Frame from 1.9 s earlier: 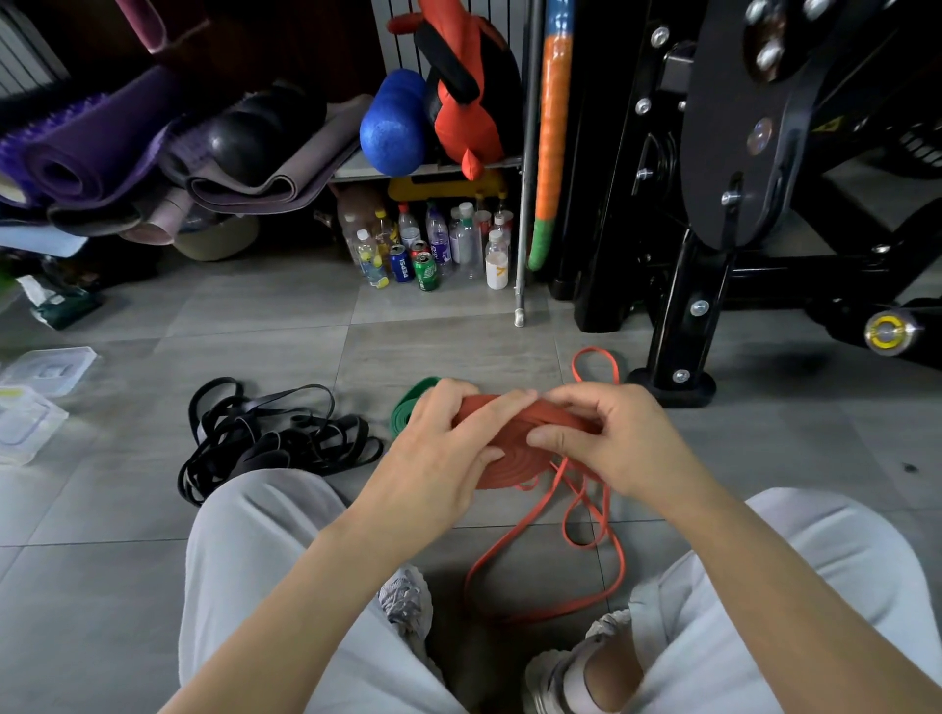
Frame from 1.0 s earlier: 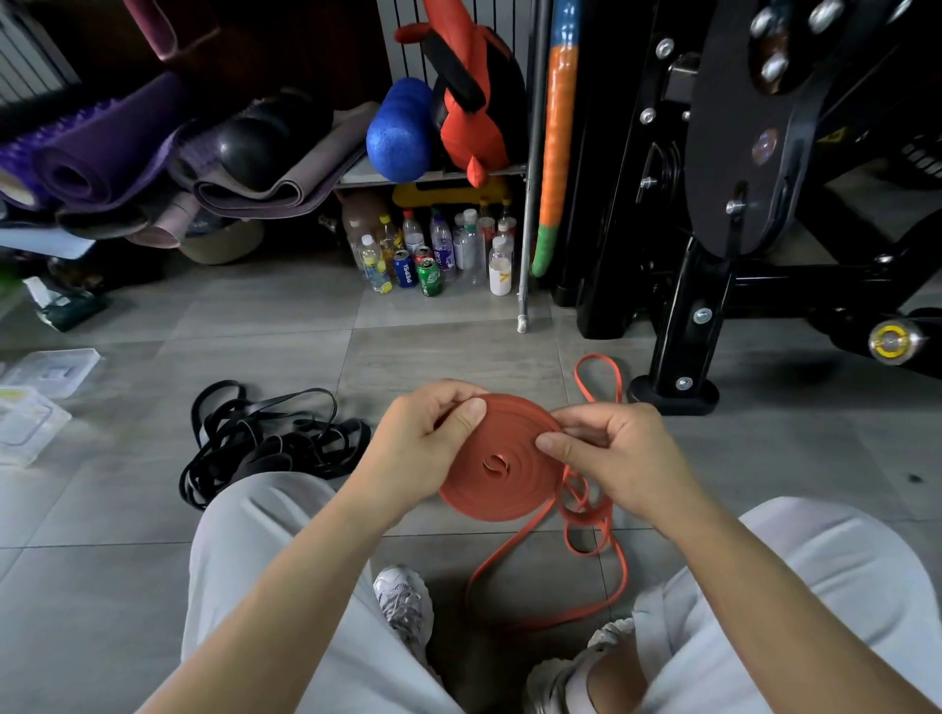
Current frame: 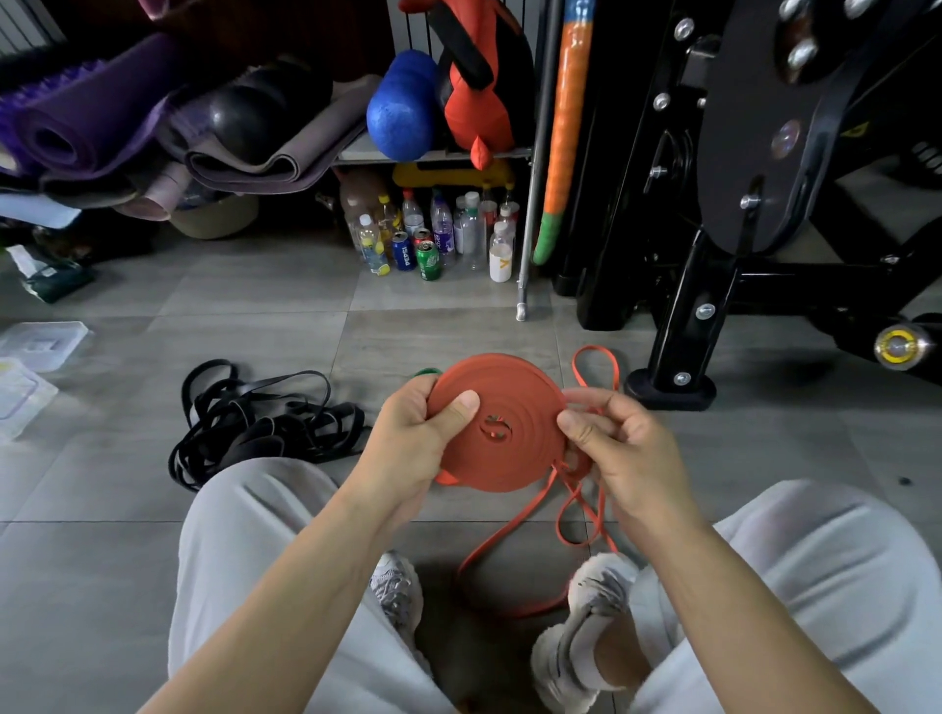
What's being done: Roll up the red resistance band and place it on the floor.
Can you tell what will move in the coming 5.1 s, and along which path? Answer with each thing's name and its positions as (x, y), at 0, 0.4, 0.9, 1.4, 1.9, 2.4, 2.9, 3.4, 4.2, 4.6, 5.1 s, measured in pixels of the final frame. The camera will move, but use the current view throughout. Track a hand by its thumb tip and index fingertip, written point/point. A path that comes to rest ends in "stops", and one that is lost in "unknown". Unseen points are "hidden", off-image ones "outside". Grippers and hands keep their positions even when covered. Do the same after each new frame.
red resistance band: (496, 423) (477, 321) (420, 353) (446, 418) (494, 418) (510, 388) (518, 376) (494, 374) (458, 413) stops
thin orange-red resistance band: (565, 527) (565, 527) (565, 527) (565, 527) (565, 527) (502, 438) (528, 459) (544, 501) stops
left hand: (486, 395)/(480, 390) (460, 303)/(461, 306) (408, 338)/(405, 346) (437, 414)/(440, 415) (453, 415)/(462, 419) (482, 429)/(478, 412) (506, 416)/(511, 417) (476, 440)/(450, 412) (466, 454)/(468, 440) (466, 478)/(456, 455) (464, 467)/(459, 450)
right hand: (556, 418)/(560, 405) (520, 319)/(515, 315) (441, 353)/(452, 350) (464, 413)/(469, 409) (512, 414)/(519, 419) (535, 395)/(534, 389) (543, 380)/(546, 381) (518, 382)/(521, 378) (469, 406)/(472, 402) (473, 407)/(479, 399) (498, 401)/(498, 395)

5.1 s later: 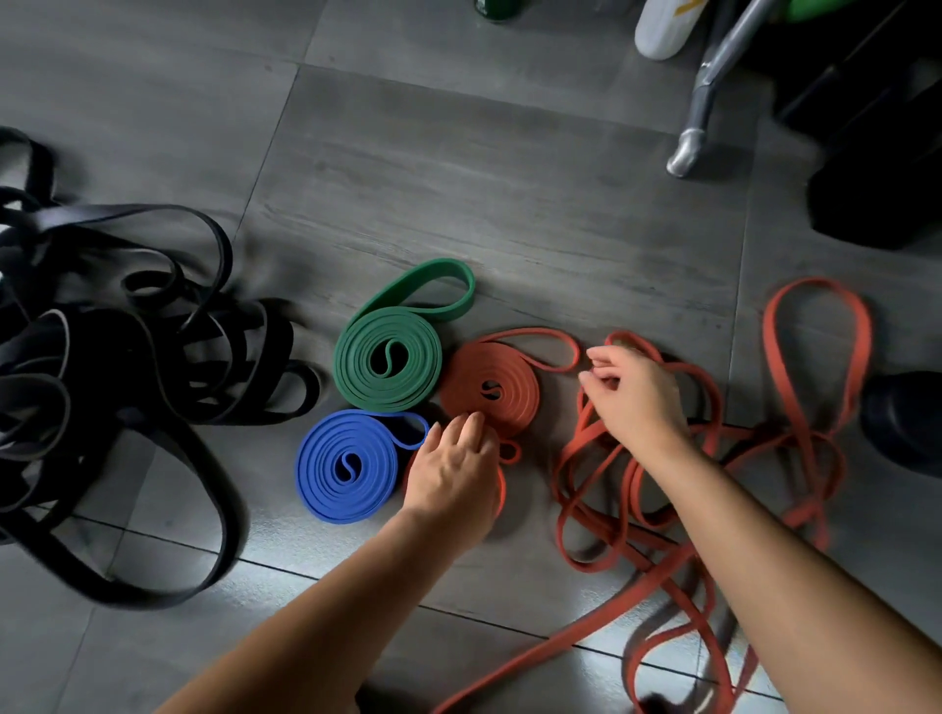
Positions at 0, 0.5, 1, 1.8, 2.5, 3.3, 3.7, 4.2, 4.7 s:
red resistance band: (684, 523) (691, 482) outside hidden hidden hidden hidden hidden hidden
left hand: (483, 500)/(480, 453) (492, 470)/(500, 412) outside/(902, 613) unknown
right hand: (586, 372)/(587, 353) (667, 379)/(675, 366) outside unknown

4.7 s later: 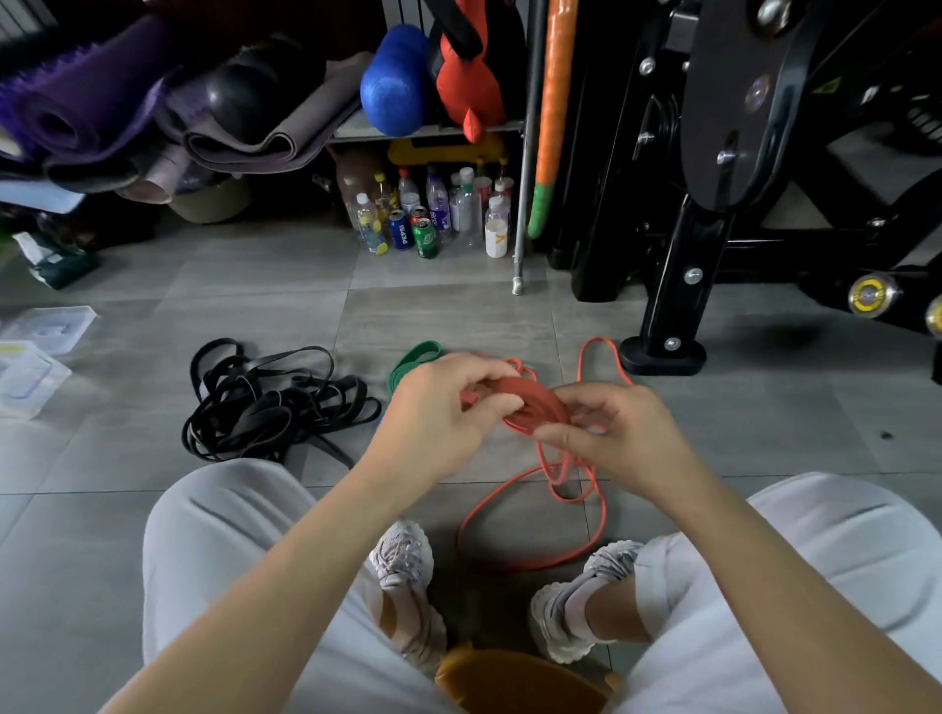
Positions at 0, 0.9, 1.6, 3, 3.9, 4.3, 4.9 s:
red resistance band: (527, 403) (527, 393) (519, 379) (530, 286) (533, 274) (536, 329) (517, 286)
left hand: (514, 392)/(527, 380) (518, 403)/(518, 372) (509, 385)/(517, 362) (523, 289)/(522, 255) (516, 278)/(519, 228) (538, 338)/(561, 270) (493, 290)/(493, 235)
right hand: (524, 431)/(525, 408) (532, 402)/(533, 406) (522, 395)/(521, 375) (544, 328)/(550, 304) (552, 318)/(553, 288) (540, 345)/(530, 331) (544, 335)/(547, 310)

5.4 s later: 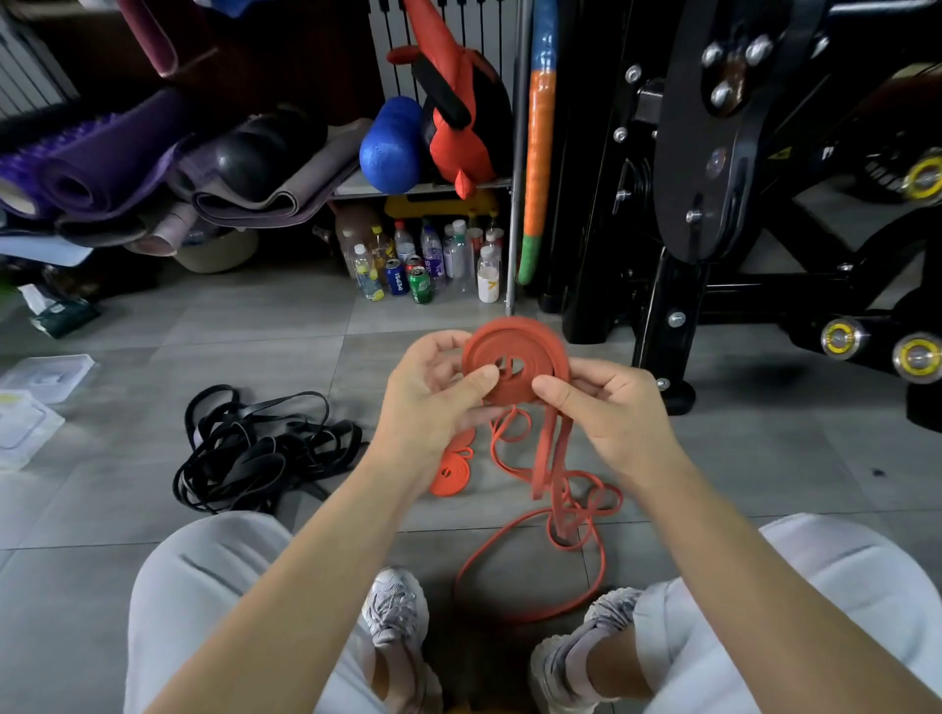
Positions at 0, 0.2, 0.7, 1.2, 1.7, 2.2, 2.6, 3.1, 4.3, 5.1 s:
red resistance band: (514, 362) (513, 404) (518, 422) (508, 368) (515, 418) (495, 365) (502, 376) (500, 401) (511, 410) (512, 407)
left hand: (499, 369)/(486, 340) (520, 392)/(528, 358) (523, 407)/(530, 399) (477, 355)/(490, 337) (511, 412)/(533, 372) (485, 362)/(482, 322) (493, 371)/(479, 335) (490, 393)/(514, 351) (488, 409)/(492, 393) (492, 400)/(525, 362)
right hand: (530, 383)/(529, 366) (532, 413)/(524, 390) (528, 433)/(520, 415) (534, 405)/(533, 379) (512, 428)/(508, 409) (522, 419)/(518, 394) (526, 399)/(524, 377) (517, 420)/(515, 395) (537, 419)/(537, 396) (542, 431)/(540, 405)

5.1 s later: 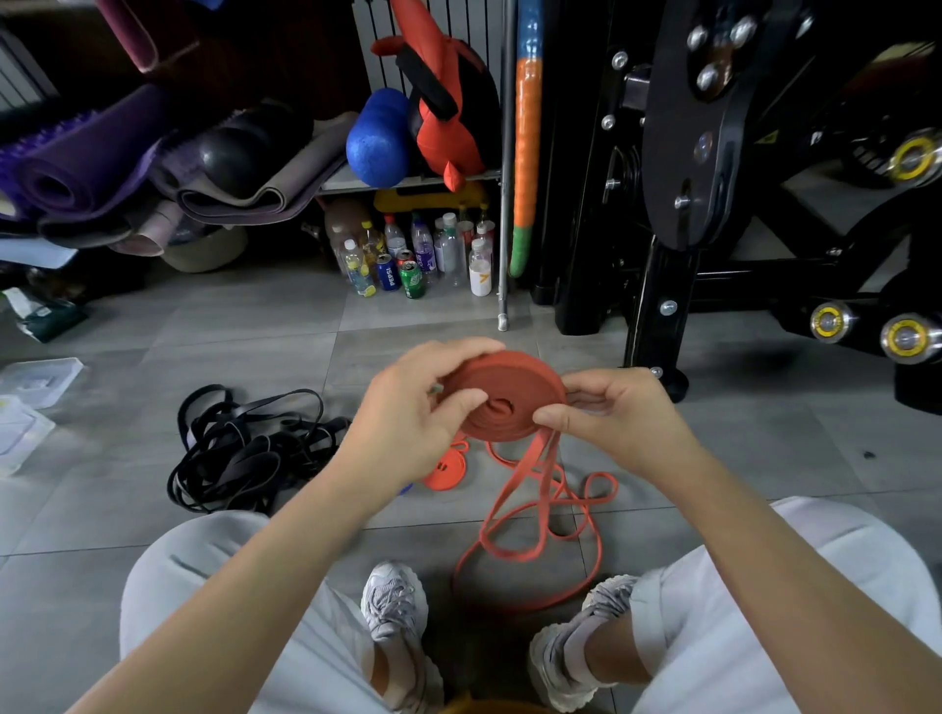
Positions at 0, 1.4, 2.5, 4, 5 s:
red resistance band: (502, 396) (501, 397) (513, 441) (386, 396) (468, 424)
left hand: (482, 389)/(513, 350) (498, 406)/(483, 336) (501, 444)/(538, 351) (380, 383)/(380, 328) (452, 419)/(472, 369)
right hand: (532, 420)/(530, 394) (530, 416)/(529, 392) (509, 437)/(509, 412) (653, 405)/(619, 415) (495, 417)/(489, 379)

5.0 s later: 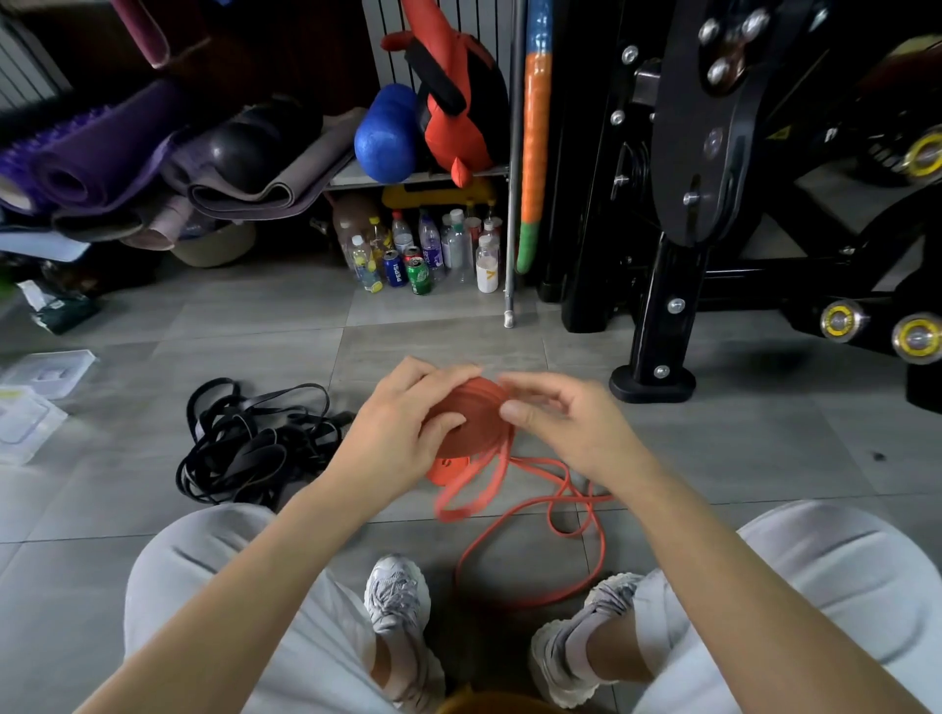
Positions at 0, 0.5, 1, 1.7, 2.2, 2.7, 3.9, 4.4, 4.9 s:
red resistance band: (471, 418) (481, 427) (485, 425) (482, 392) (483, 391) (501, 430) (488, 408) (493, 398) (503, 404)
left hand: (455, 412)/(476, 363) (474, 417)/(481, 362) (472, 391)/(475, 388) (468, 376)/(456, 351) (468, 375)/(451, 357) (507, 394)/(519, 394) (475, 391)/(476, 364) (474, 381)/(471, 357) (477, 390)/(476, 374)
right hand: (498, 411)/(493, 373) (506, 432)/(504, 412) (512, 427)/(510, 411) (530, 406)/(528, 380) (526, 407)/(525, 380) (525, 428)/(517, 404) (540, 406)/(549, 390) (563, 392)/(551, 366) (557, 397)/(566, 363)

